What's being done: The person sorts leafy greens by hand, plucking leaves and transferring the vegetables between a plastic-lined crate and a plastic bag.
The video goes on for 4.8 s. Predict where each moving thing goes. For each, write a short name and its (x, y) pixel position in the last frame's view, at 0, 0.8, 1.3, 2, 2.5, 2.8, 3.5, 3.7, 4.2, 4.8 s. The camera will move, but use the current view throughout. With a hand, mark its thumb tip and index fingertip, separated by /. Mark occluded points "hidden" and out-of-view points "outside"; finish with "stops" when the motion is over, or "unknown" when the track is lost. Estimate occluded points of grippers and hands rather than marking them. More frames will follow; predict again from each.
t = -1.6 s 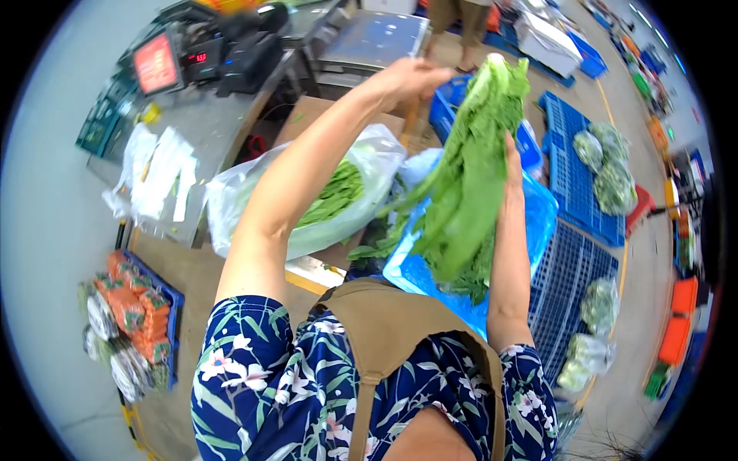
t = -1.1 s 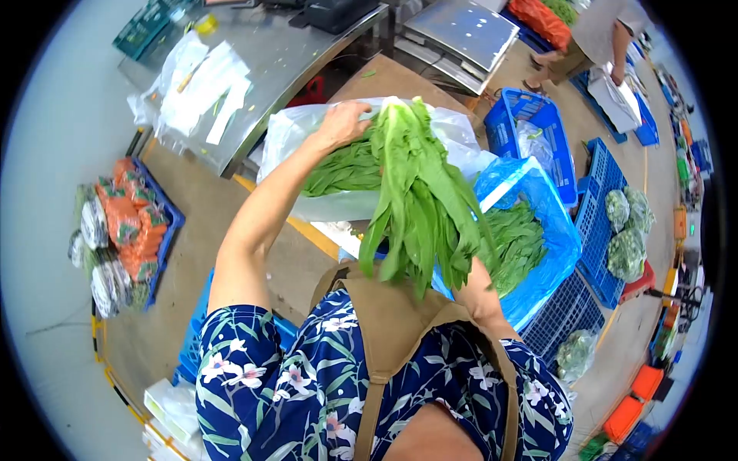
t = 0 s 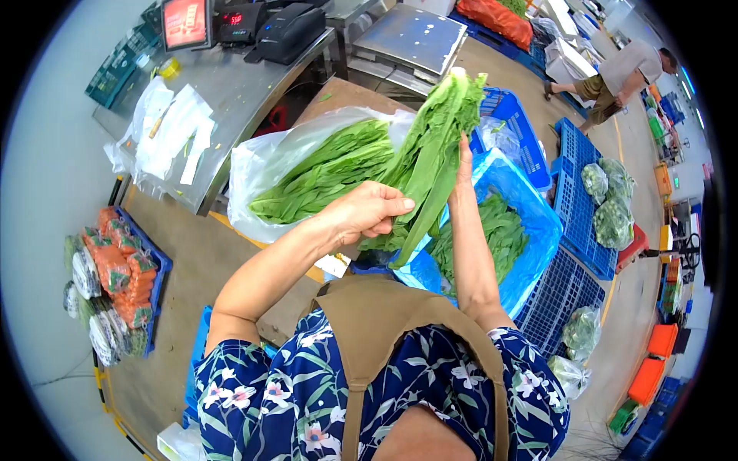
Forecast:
bunch of long green lettuce: (434, 161) (585, 222) (560, 206) (573, 201) (564, 209) (593, 220) (579, 215) (587, 219) (549, 217) (367, 180)
left hand: (416, 204)/(403, 213) (471, 291)/(482, 278) (547, 281)/(555, 273) (530, 227)/(534, 225) (500, 282)/(503, 276) (558, 252)/(560, 246) (495, 266)/(504, 263) (479, 275)/(479, 272) (407, 187)/(404, 183) (312, 210)/(317, 200)
right hand: (464, 131)/(435, 122) (585, 236)/(569, 214) (589, 206)/(577, 185) (584, 198)/(581, 188) (595, 215)/(585, 198) (604, 229)/(592, 208) (604, 229)/(598, 210) (600, 234)/(595, 217) (531, 285)/(522, 275) (393, 199)/(379, 191)

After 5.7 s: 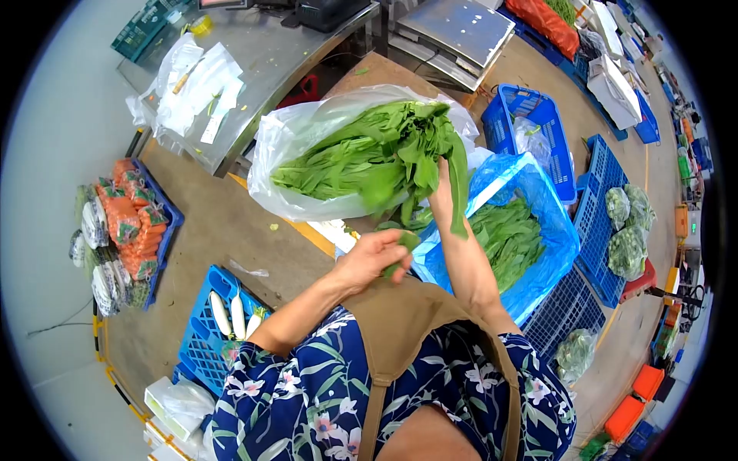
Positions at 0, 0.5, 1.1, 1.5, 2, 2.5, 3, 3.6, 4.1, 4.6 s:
bunch of long green lettuce: (417, 156) (420, 160) (404, 171) (359, 156) (360, 162) (374, 163) stops
bunch of long green lettuce: hidden hidden hidden hidden hidden hidden (495, 233) (479, 230) (486, 228) (493, 229)
left hand: (407, 251)/(418, 249) (411, 263)/(418, 267) (395, 254)/(399, 233) (308, 212)/(309, 187) (320, 216)/(313, 210) (426, 242)/(450, 219) (455, 260)/(460, 249) (421, 250)/(421, 249) (427, 254)/(427, 255) (455, 260)/(454, 254)
right hand: (436, 147)/(418, 138) (443, 149)/(423, 141) (427, 158)/(404, 159) (408, 147)/(404, 151) (385, 164)/(391, 180) (457, 217)/(452, 212) (490, 270)/(490, 269) (469, 252)/(476, 259) (484, 253)/(475, 255) (487, 257)/(476, 251)

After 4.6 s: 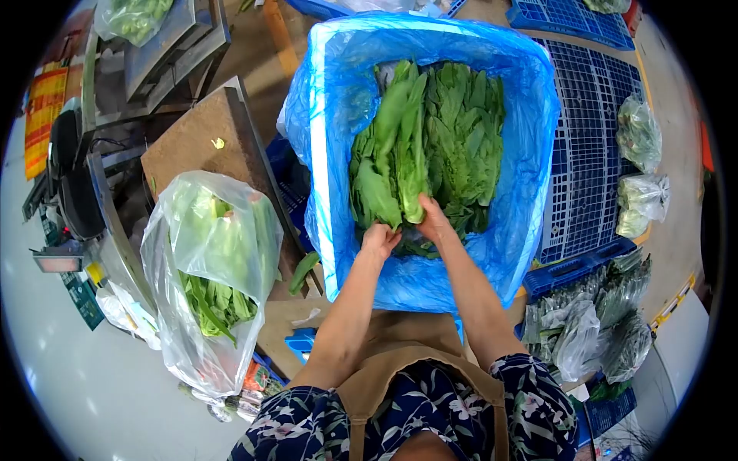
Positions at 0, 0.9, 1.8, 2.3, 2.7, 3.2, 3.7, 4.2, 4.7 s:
bunch of long green lettuce: (394, 156) (399, 170) (409, 312) (386, 338) (385, 345) (405, 291) (401, 346) (390, 355) (440, 373)
left hand: (392, 229)/(390, 216) (356, 236)/(336, 199) (304, 298)/(317, 232) (271, 280)/(310, 258) (360, 421)/(373, 296) (401, 393)/(385, 379) (403, 438)/(419, 433) unknown
right hand: (423, 193)/(410, 188) (466, 216)/(486, 180) (327, 252)/(361, 234) (409, 424)/(355, 370) outside/(349, 392) (485, 411)/(588, 239) (479, 337)/(455, 243) (409, 408)/(399, 329) (456, 412)/(478, 339)

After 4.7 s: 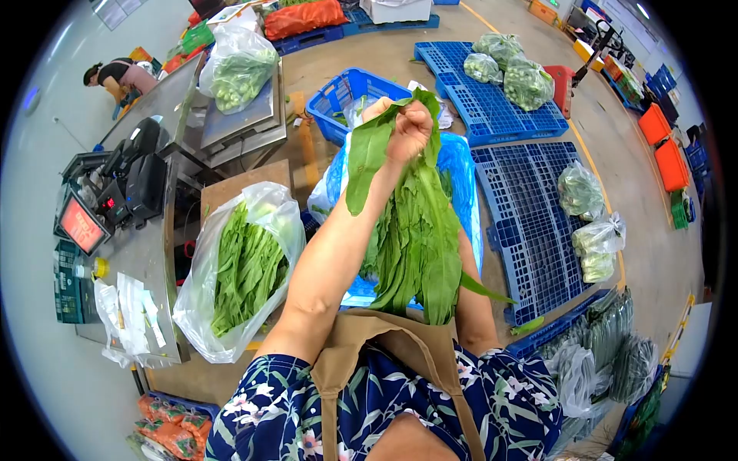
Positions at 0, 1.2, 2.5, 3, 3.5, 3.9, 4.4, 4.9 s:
bunch of long green lettuce: (417, 236) (381, 229) (219, 276) (221, 270) (224, 264) (227, 265) (238, 261) (235, 264)
clear plastic bag of greens: (240, 271) (240, 271) (215, 279) (238, 271) stops
left hand: (392, 99)/(396, 100) (382, 180)/(367, 172) (158, 318)/(161, 312) (218, 289)/(212, 280) (212, 294)/(209, 289) (216, 284)/(218, 286) (223, 285)/(215, 272) (222, 289)/(215, 286)
right hand: (427, 221)/(423, 190) (392, 178)/(379, 176) (225, 308)/(208, 298) (232, 266)/(229, 251) (226, 289)/(221, 288) (233, 252)/(230, 248) (230, 277)/(231, 273) (227, 250)/(225, 247)

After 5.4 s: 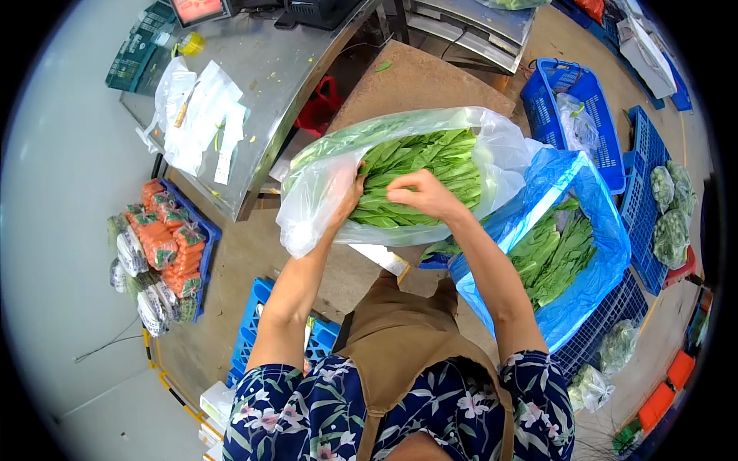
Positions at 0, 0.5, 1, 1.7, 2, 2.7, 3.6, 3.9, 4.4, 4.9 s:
clear plastic bag of greens: (398, 179) (398, 179) (398, 179) (398, 179) (398, 179) (398, 179) (398, 179) (398, 179) (402, 192) (474, 213)
torn green leaf piece: hidden hidden hidden hidden (408, 176) (407, 189) (416, 178) (555, 240) hidden hidden
left hand: (359, 177)/(356, 163) (400, 189)/(401, 173) (394, 197)/(398, 188) (407, 182)/(400, 170) (400, 184)/(397, 174) (393, 187)/(395, 180) (390, 187)/(389, 177) (392, 190)/(388, 174) (397, 304)/(400, 293) (420, 459)/(444, 425)
right hand: (392, 193)/(392, 195) (429, 175)/(434, 159) (408, 196)/(415, 181) (427, 177)/(427, 159) (418, 182)/(410, 167) (399, 198)/(397, 195) (409, 168)/(409, 166) (541, 232)/(544, 228) (513, 295)/(514, 291) (508, 291)/(506, 288)

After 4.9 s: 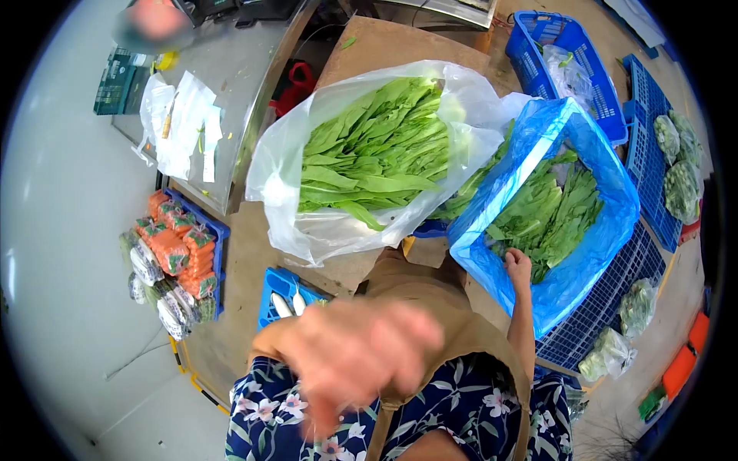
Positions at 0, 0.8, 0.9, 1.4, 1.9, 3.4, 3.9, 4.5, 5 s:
bunch of long green lettuce: (374, 148) (374, 148) (374, 148) (374, 148) (382, 135) (405, 151) stops
left hand: (317, 430)/(360, 399) outside outside (291, 255)/(320, 270) (368, 173)/(367, 160) (542, 236)/(544, 231) (561, 179)/(551, 172) (546, 171)/(542, 159) (595, 196)/(594, 177)
right hand: (508, 253)/(507, 250) (412, 161)/(409, 155) (403, 159)/(402, 154) (391, 173)/(391, 161) (376, 174)/(378, 173) (533, 169)/(542, 168) (545, 179)/(545, 178) (570, 176)/(576, 175) (581, 198)/(579, 189)

